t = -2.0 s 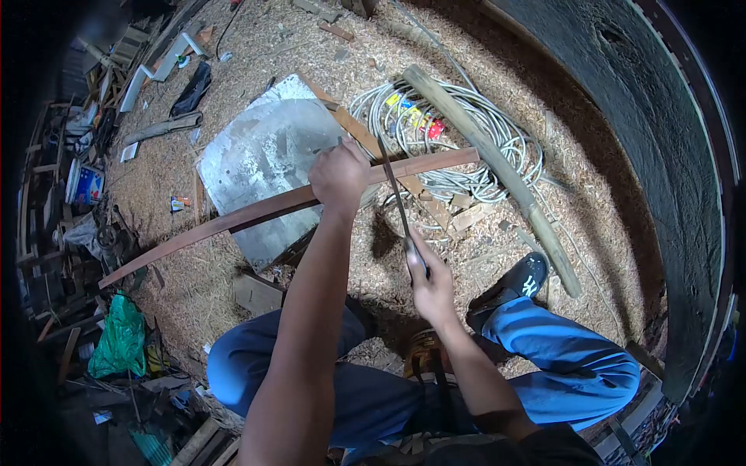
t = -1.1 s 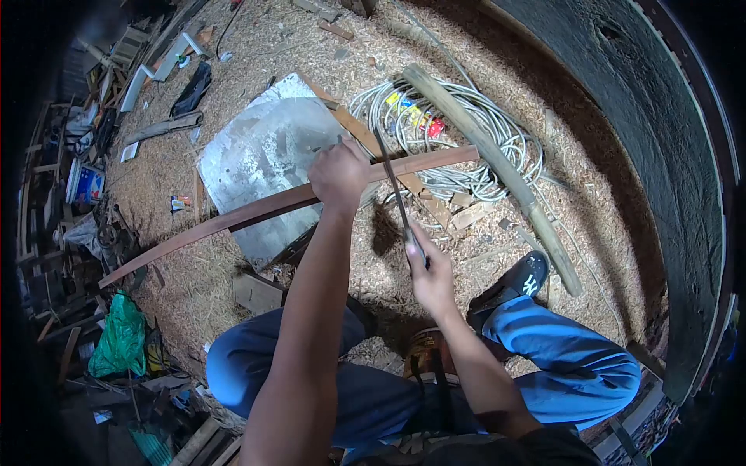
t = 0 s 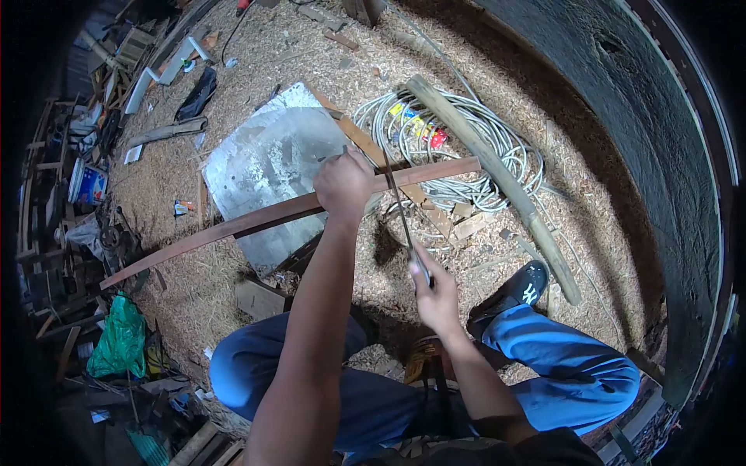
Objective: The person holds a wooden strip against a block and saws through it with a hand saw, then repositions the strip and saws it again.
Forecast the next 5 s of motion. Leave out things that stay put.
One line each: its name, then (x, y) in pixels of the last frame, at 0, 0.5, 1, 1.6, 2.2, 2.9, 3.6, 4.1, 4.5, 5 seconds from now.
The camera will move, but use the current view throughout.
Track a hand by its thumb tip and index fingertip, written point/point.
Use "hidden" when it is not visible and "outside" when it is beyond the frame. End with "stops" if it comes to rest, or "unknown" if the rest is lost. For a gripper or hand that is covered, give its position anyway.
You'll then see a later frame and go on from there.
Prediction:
hand saw with dark handle: (407, 228) (403, 211) (400, 204) (405, 219) (414, 245) (401, 208) (407, 229) (402, 211) (408, 226) (402, 207)
right hand: (413, 261)/(415, 236) (413, 248)/(414, 224) (409, 241)/(410, 216) (412, 255)/(415, 231) (417, 273)/(419, 249) (409, 239)/(410, 216) (416, 263)/(417, 240) (413, 246)/(414, 223) (415, 261)/(416, 239) (413, 241)/(414, 220)

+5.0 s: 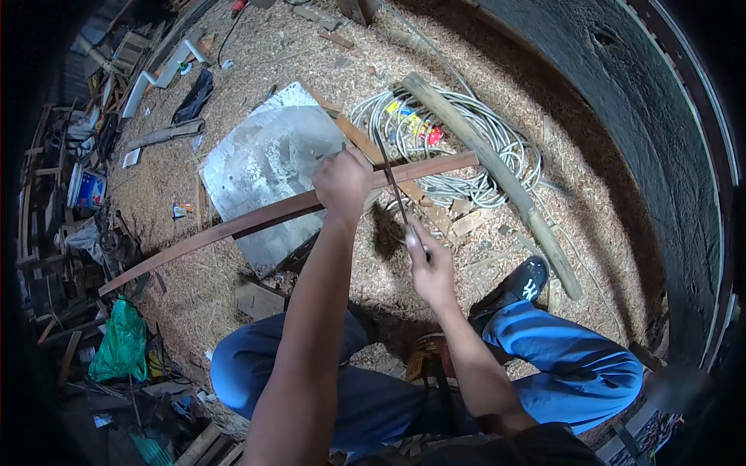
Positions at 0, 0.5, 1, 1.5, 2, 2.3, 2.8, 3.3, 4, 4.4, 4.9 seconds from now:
hand saw with dark handle: (400, 204) (395, 189) (402, 205) (402, 208) (407, 227) (401, 205) (401, 205) (412, 232) (399, 196) (398, 194) (402, 206)
right hand: (411, 238)/(412, 217) (405, 222)/(406, 202) (412, 238)/(412, 217) (410, 246)/(410, 226) (417, 257)/(419, 235) (411, 238)/(411, 218) (412, 236)/(412, 217) (419, 256)/(419, 235) (408, 228)/(407, 207) (411, 216)/(410, 196) (411, 233)/(412, 213)

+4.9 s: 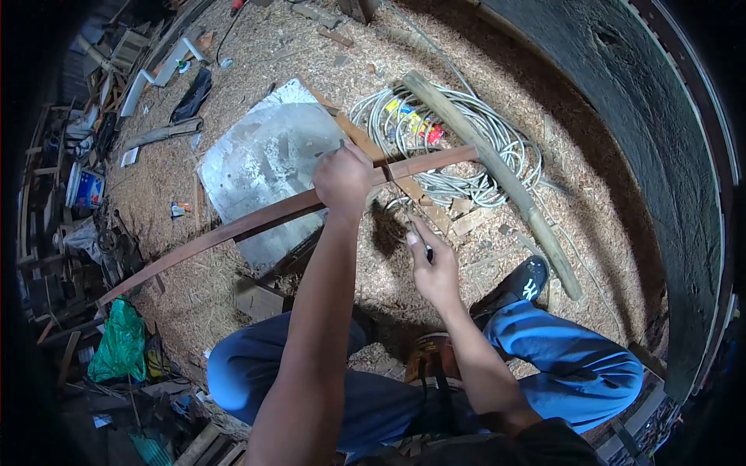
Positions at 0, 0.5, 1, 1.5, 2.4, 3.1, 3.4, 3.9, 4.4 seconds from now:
hand saw with dark handle: (402, 205) (394, 185) (403, 208) (409, 227) (411, 228) (393, 181) (404, 206) (397, 191) (396, 185)
right hand: (412, 232)/(412, 212) (406, 212)/(406, 195) (412, 240)/(412, 221) (417, 256)/(418, 235) (419, 251)/(418, 232) (406, 206)/(406, 187) (416, 231)/(416, 214) (411, 221)/(412, 203) (409, 216)/(408, 198)

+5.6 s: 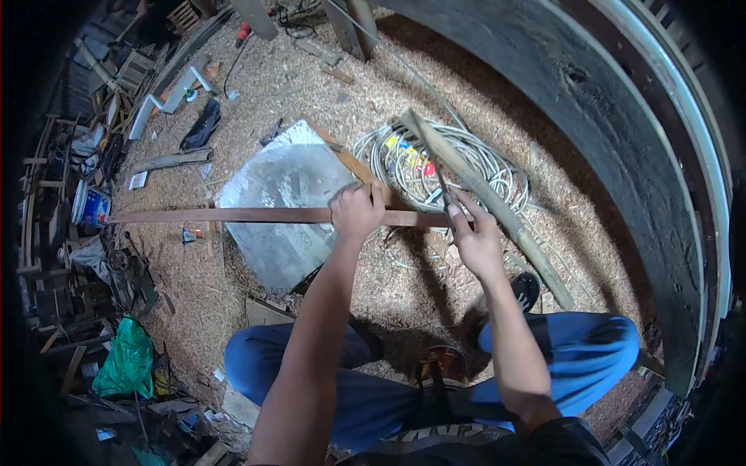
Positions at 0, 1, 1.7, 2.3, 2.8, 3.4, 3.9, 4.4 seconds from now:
long reddish wooden strip: (301, 216) (259, 257) (238, 274) (238, 265) (245, 252) (247, 262) (247, 272) (266, 269)
hand saw with dark handle: (445, 190) (400, 99) (426, 161) (418, 188) (427, 175) (411, 155) (404, 150) (445, 124)
left hand: (370, 180)/(365, 191) (369, 243)/(349, 228) (381, 247)/(352, 217) (365, 238)/(332, 226) (370, 227)/(341, 213) (371, 228)/(334, 213) (373, 236)/(344, 212) (382, 243)/(359, 219)
right hand: (451, 207)/(450, 189) (443, 142)/(424, 98) (447, 167)/(434, 145) (429, 164)/(426, 147) (439, 157)/(437, 145) (439, 148)/(443, 145) (438, 149)/(445, 143) (455, 132)/(451, 122)

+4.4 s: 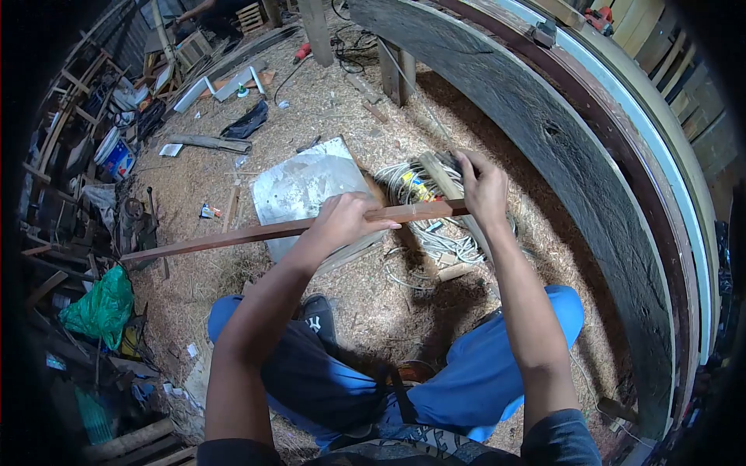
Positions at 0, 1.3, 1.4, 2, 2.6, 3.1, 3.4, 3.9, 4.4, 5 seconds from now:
long reddish wooden strip: (297, 226) (298, 236) (298, 236) (299, 243) stops
hand saw with dark handle: (452, 149) (404, 230) (404, 232) (397, 261) (397, 263) (396, 260) (395, 258) (393, 265) stops
left hand: (393, 226)/(378, 209) (359, 215)/(357, 200) (360, 216)/(357, 203) (371, 229)/(368, 216) (377, 226)/(371, 217) stops
right hand: (458, 154)/(457, 149) (417, 251)/(420, 234) (417, 254)/(420, 236) (404, 290)/(409, 271) (403, 288)/(407, 272) (400, 284)/(407, 267) (400, 285)/(405, 266) (397, 289)/(401, 275) stops

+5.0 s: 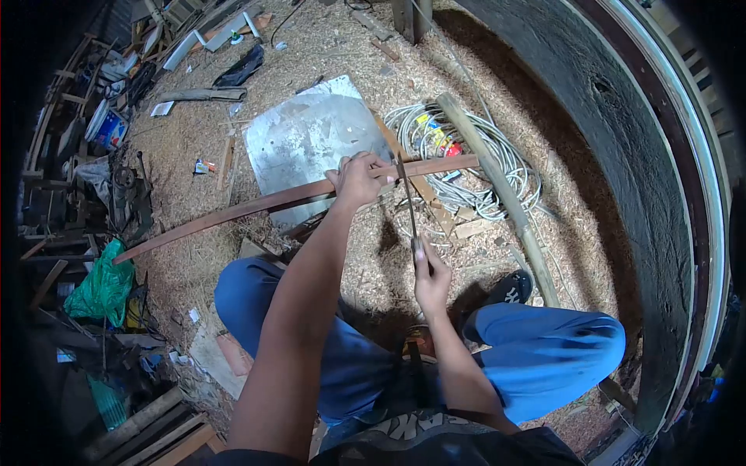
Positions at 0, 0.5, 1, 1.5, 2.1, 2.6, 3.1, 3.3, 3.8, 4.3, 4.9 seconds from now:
long reddish wooden strip: (302, 192) (304, 190) (304, 191) (306, 192) (319, 186) stops
hand saw with dark handle: (414, 224) (414, 234) (417, 226) (420, 225) (417, 229) (417, 228) (417, 218) (416, 214) (416, 228) (415, 213) (414, 201)
left hand: (389, 177)/(383, 165) (393, 179)/(386, 168) (391, 173)/(383, 161) (368, 136)/(362, 149) (377, 135)/(370, 154) (382, 136)/(371, 154) stops
right hand: (417, 247)/(420, 233) (419, 260)/(422, 245) (422, 254)/(429, 236) (427, 262)/(436, 264) (424, 263)/(423, 277) (436, 264)/(431, 280) (441, 254)/(426, 267) (440, 254)/(426, 263) (431, 263)/(427, 282) (434, 247)/(430, 267) (430, 232)/(427, 253)

